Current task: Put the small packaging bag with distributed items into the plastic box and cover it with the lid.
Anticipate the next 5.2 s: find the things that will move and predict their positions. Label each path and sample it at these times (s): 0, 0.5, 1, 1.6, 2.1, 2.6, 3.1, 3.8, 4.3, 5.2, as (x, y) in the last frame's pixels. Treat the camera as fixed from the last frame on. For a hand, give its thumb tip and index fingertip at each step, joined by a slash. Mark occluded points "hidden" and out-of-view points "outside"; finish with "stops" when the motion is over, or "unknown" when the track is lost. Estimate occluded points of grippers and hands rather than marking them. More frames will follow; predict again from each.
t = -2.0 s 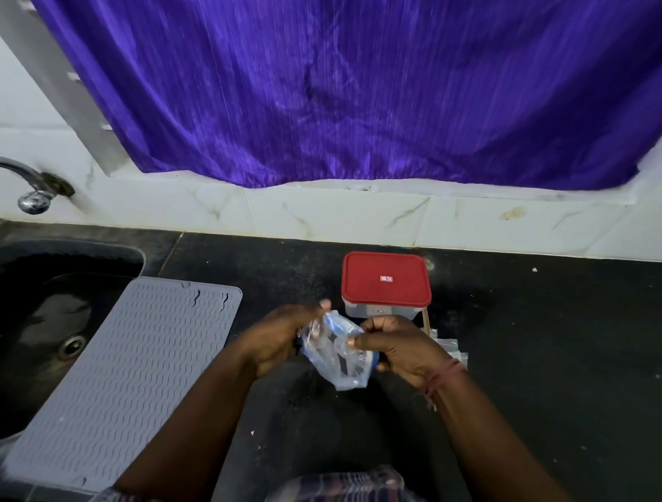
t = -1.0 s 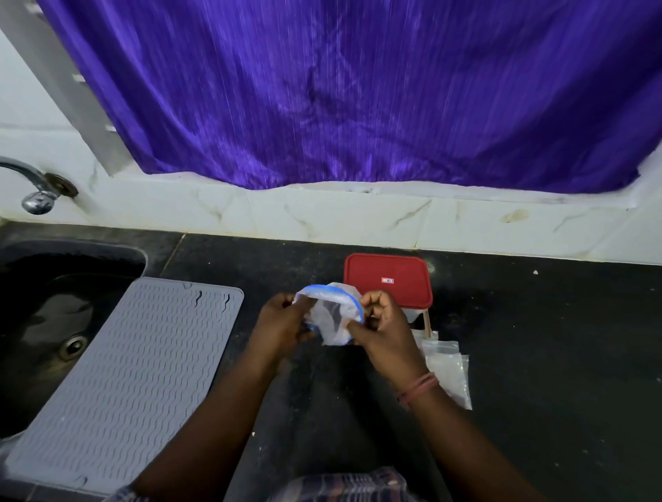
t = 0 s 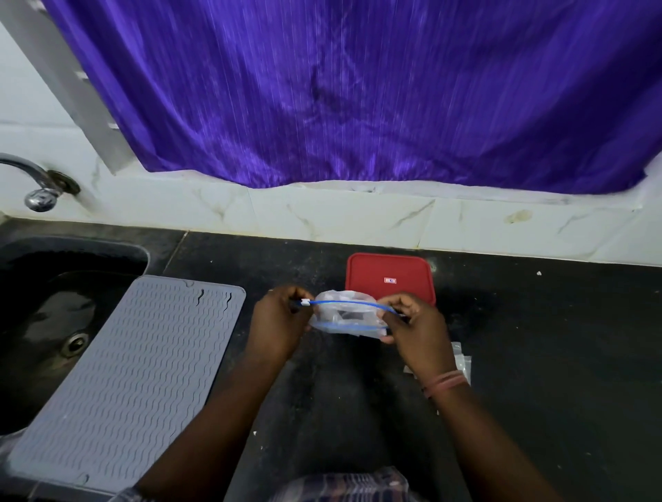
clear zip bag with blue seal: (348, 315) (340, 319) (343, 323) (344, 311) (337, 318) (327, 288) (330, 291) (336, 329) (337, 351) (344, 360)
left hand: (305, 308)/(311, 306) (301, 306)/(316, 294) (327, 320)/(326, 317) (303, 301)/(323, 304) (296, 294)/(294, 316) (309, 308)/(319, 318) (299, 309)/(309, 307) (288, 290)/(297, 295) (294, 310)/(299, 311) (335, 304)/(342, 299)
right hand: (384, 314)/(378, 306) (379, 319)/(367, 306) (376, 297)/(375, 314) (378, 280)/(366, 284) (391, 297)/(382, 292) (352, 317)/(369, 286) (377, 295)/(372, 293) (374, 310)/(368, 302) (371, 287)/(368, 294) (351, 299)/(340, 305)

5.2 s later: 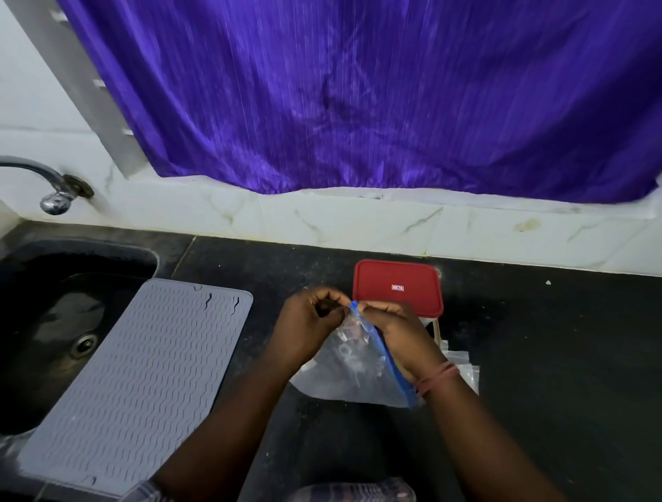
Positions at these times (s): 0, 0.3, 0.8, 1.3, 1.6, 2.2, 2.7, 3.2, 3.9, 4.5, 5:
clear zip bag with blue seal: (352, 367) (351, 378) (343, 378) (341, 380) (341, 383) (329, 341) (321, 342) (329, 351) (295, 358) (298, 321) (299, 320)
left hand: (344, 311)/(350, 306) (351, 316)/(348, 313) (347, 312)/(348, 310) (347, 301)/(351, 308) (347, 302)/(353, 310) (308, 277)/(315, 292) (284, 280)/(291, 289) (301, 298)/(300, 293) (260, 324)/(267, 329) (282, 330)/(268, 308) (293, 335)/(287, 314)
right hand: (359, 306)/(348, 312) (355, 307)/(353, 310) (358, 309)/(350, 308) (359, 309)/(351, 309) (356, 312)/(355, 314) (366, 314)/(367, 320) (373, 311)/(373, 312) (363, 300)/(360, 294) (312, 352)/(310, 358) (307, 332)/(328, 315) (325, 339)/(331, 325)

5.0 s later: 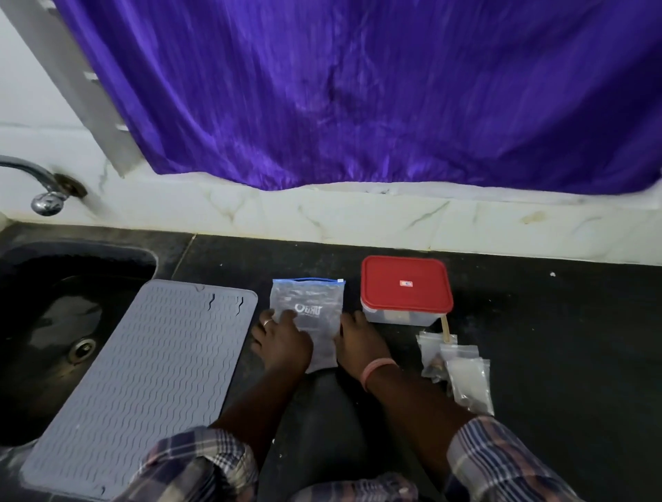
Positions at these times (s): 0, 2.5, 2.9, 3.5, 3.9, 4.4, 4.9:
red plastic lid: (405, 284) hidden (481, 297) stops
small clear packet of dark items: (471, 384) (471, 384) (471, 384) (473, 384) (440, 333) (389, 284) (373, 314)

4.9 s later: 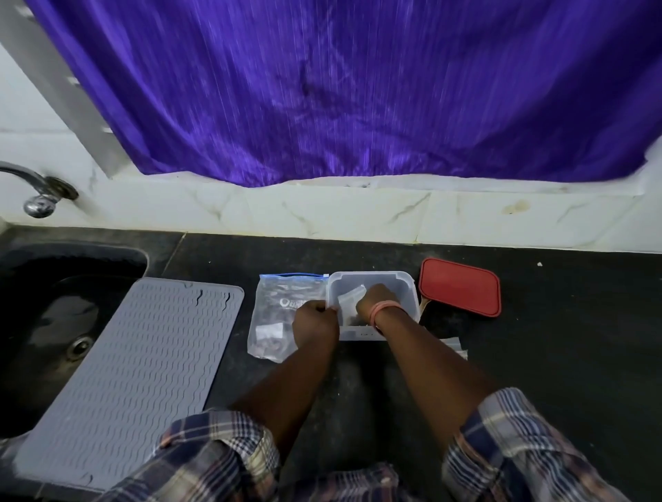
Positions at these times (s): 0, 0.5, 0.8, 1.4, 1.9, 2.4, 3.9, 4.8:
small clear packet of yellowish items: (451, 379) (451, 379) (448, 381) (403, 295) (344, 306) (341, 312) (349, 311) (349, 311)
small clear packet of tan items: (445, 351) (445, 351) (445, 351) (445, 351) hidden hidden (381, 303) (373, 319)
left hand: (330, 306)/(326, 304) (326, 307)/(316, 307) (324, 316)/(314, 311) (321, 316)/(318, 307) (323, 321)/(322, 312) (322, 320)/(323, 312) (326, 318)/(317, 303) (332, 318)/(318, 302)
right hand: (355, 307)/(366, 304) (453, 353)/(466, 357) (461, 381)/(474, 371) (410, 297)/(411, 299) (352, 298)/(356, 306) (357, 305)/(363, 304) (372, 300)/(383, 299) (372, 296)/(379, 296)

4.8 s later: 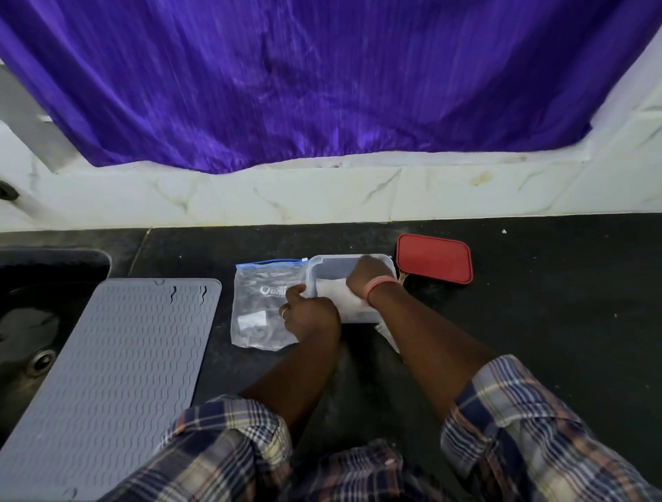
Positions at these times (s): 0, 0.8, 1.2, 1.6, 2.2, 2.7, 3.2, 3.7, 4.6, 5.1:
small clear packet of brown items: hidden (406, 338) (410, 264) (349, 293) (353, 296) (355, 299) (366, 296) (366, 296) hidden hidden
small clear packet of items: hidden hidden (417, 330) (417, 330) (417, 330) (411, 328) (406, 326) (419, 305) (330, 295) (350, 296)
left hand: (316, 300)/(301, 286) (307, 300)/(302, 294) (307, 299)/(301, 293) (312, 299)/(302, 288) (308, 304)/(302, 292) (307, 303)/(302, 292) (306, 302)/(301, 294) (311, 302)/(297, 303) (312, 312)/(308, 305) (311, 295)/(310, 298)
right hand: (354, 275)/(360, 275) (403, 341)/(422, 329) (409, 256)/(411, 263) (360, 278)/(366, 276) (362, 268)/(366, 258) (351, 290)/(356, 287) (404, 337)/(423, 323) (417, 307)/(417, 303) (331, 290)/(342, 292) (371, 234)/(367, 239)

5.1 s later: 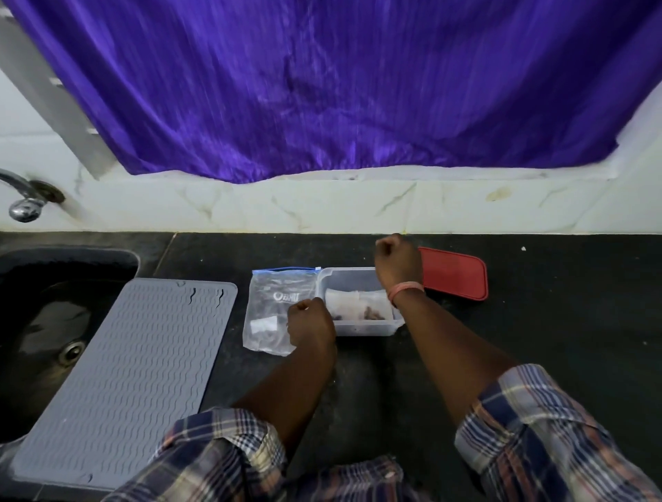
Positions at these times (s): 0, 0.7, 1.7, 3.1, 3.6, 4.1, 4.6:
red plastic lid: (453, 273) (446, 261) (356, 283) (363, 281) (362, 278) (364, 278) (369, 257)
clear plastic box: (358, 300) (358, 300) (358, 300) (358, 300) (358, 300) (368, 306) (369, 287)
left hand: (320, 302)/(320, 305) (303, 300)/(306, 303) (309, 282)/(313, 279) (320, 267)/(327, 298) (320, 268)/(330, 299) (320, 265)/(327, 299) (325, 271)/(327, 267)
right hand: (382, 245)/(378, 250) (440, 285)/(442, 282) (404, 292)/(403, 294) (409, 282)/(409, 277) (403, 266)/(408, 273) (400, 263)/(398, 283) (400, 263)/(397, 263)

